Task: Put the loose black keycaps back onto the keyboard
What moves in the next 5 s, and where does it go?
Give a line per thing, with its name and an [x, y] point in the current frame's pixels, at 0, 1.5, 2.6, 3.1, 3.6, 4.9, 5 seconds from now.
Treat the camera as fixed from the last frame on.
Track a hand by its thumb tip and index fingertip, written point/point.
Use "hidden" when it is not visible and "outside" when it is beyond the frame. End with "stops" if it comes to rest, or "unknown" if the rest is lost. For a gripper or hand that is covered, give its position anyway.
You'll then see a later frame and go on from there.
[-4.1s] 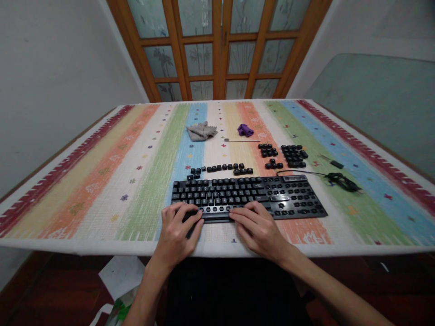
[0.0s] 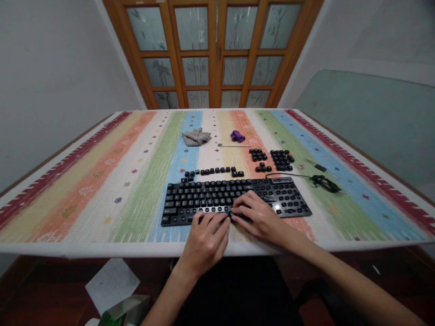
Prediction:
black keycap: [241, 174] [241, 174] [249, 213] stops
left hand: [228, 231]/[232, 222] [231, 233]/[239, 221] [230, 234]/[238, 224] [230, 233]/[239, 224] [249, 233]/[257, 220] [231, 174]/[231, 175] [230, 175]/[231, 174]
right hand: [233, 217]/[232, 216] [245, 180]/[242, 180] [256, 216]/[248, 214] [257, 218]/[248, 216] [256, 222]/[249, 220] [265, 216]/[259, 214] [266, 217]/[258, 214]

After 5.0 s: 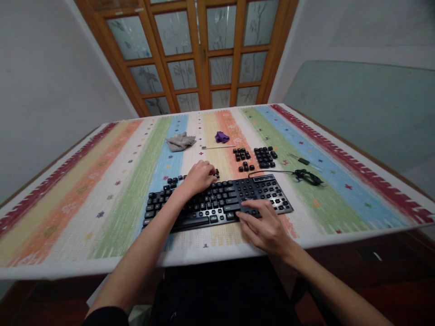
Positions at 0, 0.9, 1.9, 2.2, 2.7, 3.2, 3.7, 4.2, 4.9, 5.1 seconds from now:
black keycap: [216, 176] [219, 216] stops
black keycap: [216, 171] [216, 171] [216, 171] [216, 171] [216, 171] [216, 171] [218, 187] [218, 210] stops
left hand: [213, 177]/[214, 177] [222, 221]/[224, 217] [221, 220]/[223, 223] [220, 221]/[223, 221] [223, 223]/[222, 219] [212, 218]/[213, 209] [211, 221]/[215, 213] [214, 222]/[217, 217] stops
right hand: [245, 218]/[237, 216] [241, 219]/[232, 215] [235, 223]/[223, 214] [235, 225]/[225, 218] [231, 223]/[224, 217] [221, 171]/[217, 169] [222, 189]/[217, 188] [222, 213]/[218, 215] stops

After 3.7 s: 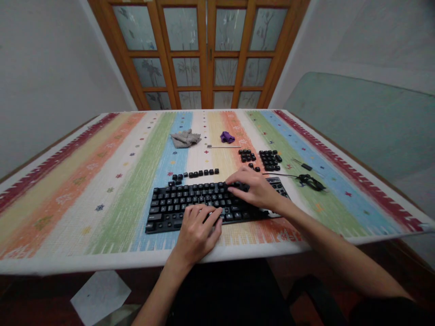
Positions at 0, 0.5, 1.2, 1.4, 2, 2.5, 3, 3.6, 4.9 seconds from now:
black keycap: [227, 186] [227, 210] [226, 209] [226, 209] [229, 210] [226, 210] stops
black keycap: [217, 171] [217, 171] [217, 171] [217, 171] [217, 171] [217, 171] [217, 171] [221, 190] [220, 209]
left hand: [219, 220]/[223, 212] [222, 222]/[225, 216] [223, 221]/[225, 215] [222, 222]/[226, 214] [225, 223]/[228, 212] [225, 222]/[228, 212] [214, 215]/[218, 208] [211, 214]/[215, 206] [218, 220]/[223, 214]
right hand: [231, 188]/[226, 187] [230, 213]/[226, 214] [232, 212]/[225, 213] [232, 214]/[224, 214] [232, 216]/[227, 212] [230, 216]/[227, 212] [221, 172]/[219, 170] [225, 192]/[222, 191] [225, 219]/[220, 215]

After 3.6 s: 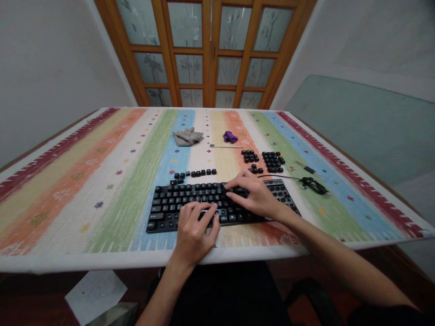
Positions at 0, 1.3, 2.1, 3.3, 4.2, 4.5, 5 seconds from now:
black keycap: [225, 190] [223, 210] [218, 211] stops
black keycap: [214, 171] [214, 171] [214, 171] [215, 209] [214, 211] [212, 212] [209, 213]
left hand: [215, 215]/[218, 207] [221, 221]/[226, 215] [212, 214]/[216, 198] [210, 225]/[214, 215] [215, 225]/[217, 214] [207, 220]/[209, 210] [204, 224]/[207, 220]
right hand: [229, 193]/[226, 191] [228, 220]/[223, 216] [221, 186]/[218, 185] [219, 214]/[215, 214] [218, 219]/[217, 217] [215, 179]/[210, 177] [214, 174]/[211, 173]

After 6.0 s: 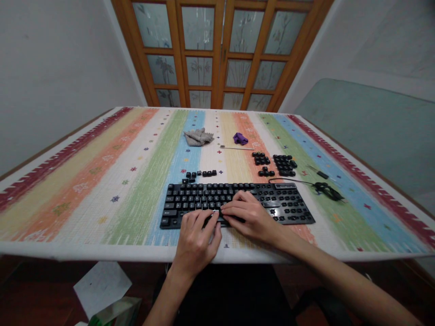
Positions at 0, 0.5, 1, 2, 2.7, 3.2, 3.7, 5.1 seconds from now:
black keycap: [214, 173] [214, 173] [214, 173] [217, 173] [214, 211] [215, 212] hidden hidden
black keycap: [209, 174] [209, 174] [209, 174] [209, 174] [209, 174] [209, 174] [209, 174] [207, 213]
left hand: [216, 224]/[220, 214] [218, 225]/[223, 214] [220, 224]/[223, 216] [205, 220]/[208, 212] [210, 225]/[215, 214] [213, 225]/[216, 216] [207, 223]/[211, 212] [204, 226]/[209, 215]
right hand: [225, 217]/[220, 216] [226, 216]/[219, 215] [225, 217]/[225, 220] [221, 176]/[219, 175] [219, 215]/[214, 218] [218, 220]/[217, 220] [214, 181]/[210, 180] [210, 215]/[207, 218]

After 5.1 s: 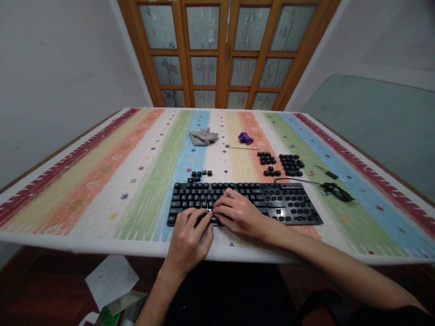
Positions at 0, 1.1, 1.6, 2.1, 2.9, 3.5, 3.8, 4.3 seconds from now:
black keycap: [209, 173] [209, 173] [209, 173] [206, 191] [206, 212] stops
left hand: [209, 224]/[214, 214] [211, 223]/[213, 215] [206, 225]/[210, 219] [200, 220]/[202, 211] [205, 223]/[208, 213] stops
right hand: [216, 214]/[213, 217] [213, 217]/[214, 216] [213, 176]/[210, 174] [208, 192]/[207, 192] [209, 215]/[207, 217] [209, 218]/[205, 217] [207, 219]/[206, 218] [205, 216]/[209, 217]

